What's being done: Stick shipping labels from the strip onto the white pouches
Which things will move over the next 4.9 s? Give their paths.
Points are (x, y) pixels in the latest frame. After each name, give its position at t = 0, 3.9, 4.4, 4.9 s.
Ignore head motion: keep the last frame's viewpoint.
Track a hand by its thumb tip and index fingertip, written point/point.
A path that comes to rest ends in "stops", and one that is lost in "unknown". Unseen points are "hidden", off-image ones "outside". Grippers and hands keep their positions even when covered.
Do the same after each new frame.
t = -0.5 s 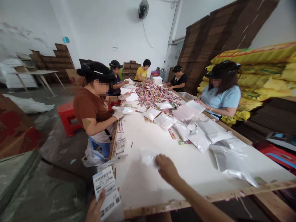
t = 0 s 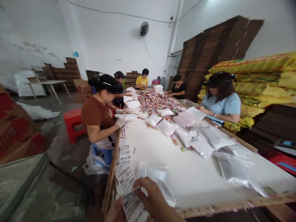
strip of shipping labels: (129, 194) (124, 182) (135, 203) (110, 188)
white pouch: hidden (189, 182) (193, 188) (193, 188)
left hand: (125, 193)/(129, 193) (127, 194)/(122, 182) (135, 198)/(140, 195) (115, 189)/(116, 182)
right hand: (136, 194)/(132, 190) (197, 199)/(185, 175) (151, 215)/(141, 209) (179, 167)/(179, 167)

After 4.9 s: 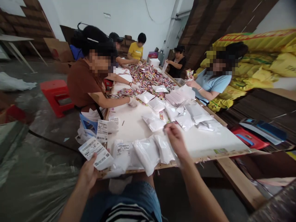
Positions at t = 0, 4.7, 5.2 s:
strip of shipping labels: (96, 153) hidden (104, 152)
white pouch: (154, 122) (182, 110) (168, 144)
right hand: (160, 134)/(160, 135) (183, 116)/(183, 117) (177, 130)/(173, 131)

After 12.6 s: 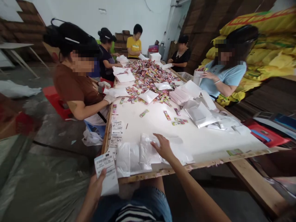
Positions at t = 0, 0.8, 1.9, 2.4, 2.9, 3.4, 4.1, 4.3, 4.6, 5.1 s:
strip of shipping labels: (106, 171) (109, 171) (110, 175) (113, 186) (115, 190) (105, 171) (104, 169) (111, 171) (103, 173) (115, 177)
white pouch: (150, 151) (124, 177) (124, 177) (124, 177) (124, 177) (124, 177) (124, 177) (124, 177) (124, 177) hidden
white pouch: hidden hidden hidden (175, 138) (175, 138) (175, 138) (175, 138) (175, 131) (164, 137) (146, 186)
left hand: (108, 170)/(110, 168) (108, 180)/(112, 169) (115, 189)/(116, 177) (116, 179)/(120, 170) (115, 175)/(123, 169) (108, 175)/(113, 165) (111, 172)/(114, 166) (116, 174)/(117, 167) (106, 172)/(105, 164) (115, 183)/(114, 170)
right hand: (155, 143)/(155, 137) (119, 173)/(118, 161) (125, 177)/(126, 160) (129, 185)/(130, 172) (130, 199)/(128, 205) (134, 189)/(134, 193) (183, 133)/(193, 134) (189, 123)/(191, 125) (167, 112)/(168, 111) (123, 169)/(121, 156)

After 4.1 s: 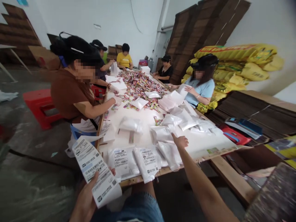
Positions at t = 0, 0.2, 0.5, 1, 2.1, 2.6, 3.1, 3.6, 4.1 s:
strip of shipping labels: (96, 171) (103, 174) (96, 176) (108, 176) (110, 171) (103, 172) (97, 172) (98, 167) (101, 171)
white pouch: (170, 154) (170, 154) (170, 154) (170, 154) (170, 154) (170, 154) (172, 156) (161, 157) (160, 163)
white pouch: (163, 134) (163, 131) (154, 131) (140, 167) stops
white pouch: (131, 125) (131, 125) (131, 125) (131, 125) (131, 125) (131, 125) (131, 125) (131, 125) (126, 136)
left hand: (104, 174)/(106, 169) (109, 175)/(110, 170) (99, 174)/(97, 167) (109, 183)/(107, 171) (113, 182)/(111, 170) unknown
right hand: (171, 135)/(179, 136) (174, 125)/(177, 128) (156, 115)/(157, 114) (117, 167)/(116, 155) (125, 175)/(126, 158) (151, 168)/(152, 171) (163, 150)/(162, 144) (152, 138)/(155, 145) (138, 124)/(138, 128)

